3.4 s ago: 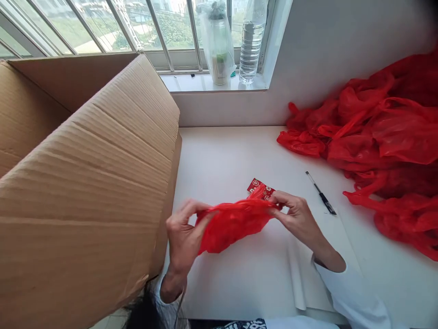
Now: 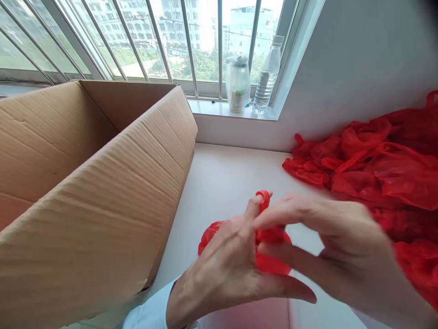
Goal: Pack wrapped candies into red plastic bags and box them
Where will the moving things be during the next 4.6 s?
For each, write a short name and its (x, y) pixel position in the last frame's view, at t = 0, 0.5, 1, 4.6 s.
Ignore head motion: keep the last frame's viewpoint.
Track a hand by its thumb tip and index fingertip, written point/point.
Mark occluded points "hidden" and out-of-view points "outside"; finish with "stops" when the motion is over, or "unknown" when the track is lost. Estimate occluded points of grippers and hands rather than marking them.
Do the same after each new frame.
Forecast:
red plastic bag of candies: (268, 249) (253, 235) (239, 247) hidden
left hand: (308, 277)/(286, 216) (249, 201)/(251, 227) (257, 260)/(268, 262) (214, 247)/(224, 239)
right hand: (274, 250)/(262, 237) (270, 197)/(272, 201) (264, 282)/(245, 294) (374, 248)/(353, 233)

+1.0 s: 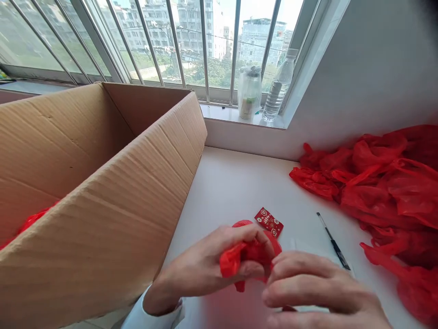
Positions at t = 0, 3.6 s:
left hand: (268, 269)/(279, 272) (218, 250)/(229, 243)
right hand: (276, 292)/(257, 303) (388, 267)/(365, 249)

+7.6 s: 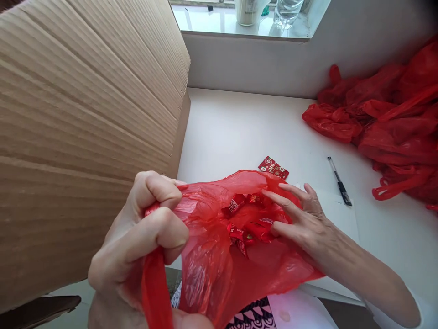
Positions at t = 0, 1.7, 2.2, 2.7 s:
red plastic bag of candies: (240, 242) (328, 265) (283, 280) (254, 242)
right hand: (283, 230)/(278, 238) (355, 191)/(363, 187) (311, 192)/(308, 191) unknown

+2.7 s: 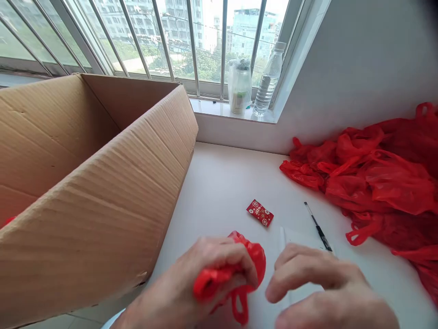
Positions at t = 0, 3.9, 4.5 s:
red plastic bag of candies: hidden (259, 227) (221, 222)
left hand: (248, 283)/(257, 304) (218, 260)/(216, 240) (214, 236)/(220, 236)
right hand: outside (294, 226)/(286, 223) (230, 229)/(225, 236)

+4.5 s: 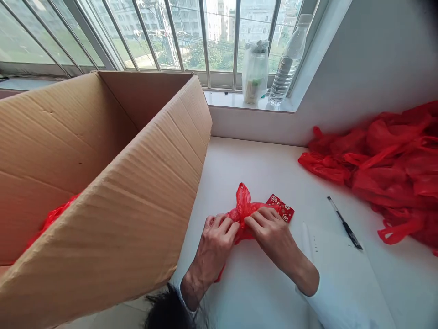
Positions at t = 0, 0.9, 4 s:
red plastic bag of candies: (244, 218) (265, 234) (321, 326)
right hand: (254, 225)/(249, 232) (293, 233)/(290, 230) outside/(325, 311)

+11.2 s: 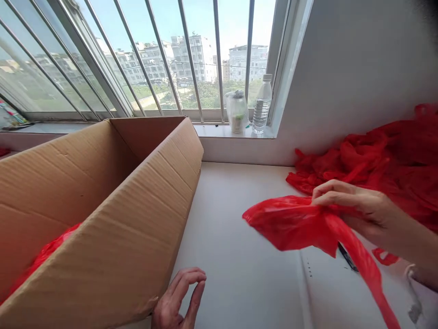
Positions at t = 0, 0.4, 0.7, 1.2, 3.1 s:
red plastic bag of candies: (298, 222) (239, 265) (243, 261) (243, 255) hidden
left hand: (200, 284)/(204, 282) (230, 257)/(229, 239) (223, 249)/(226, 255) (235, 258)/(248, 249) unknown
right hand: (329, 214)/(311, 214) (252, 247)/(234, 231) (260, 238)/(260, 245) (256, 252)/(247, 245) unknown

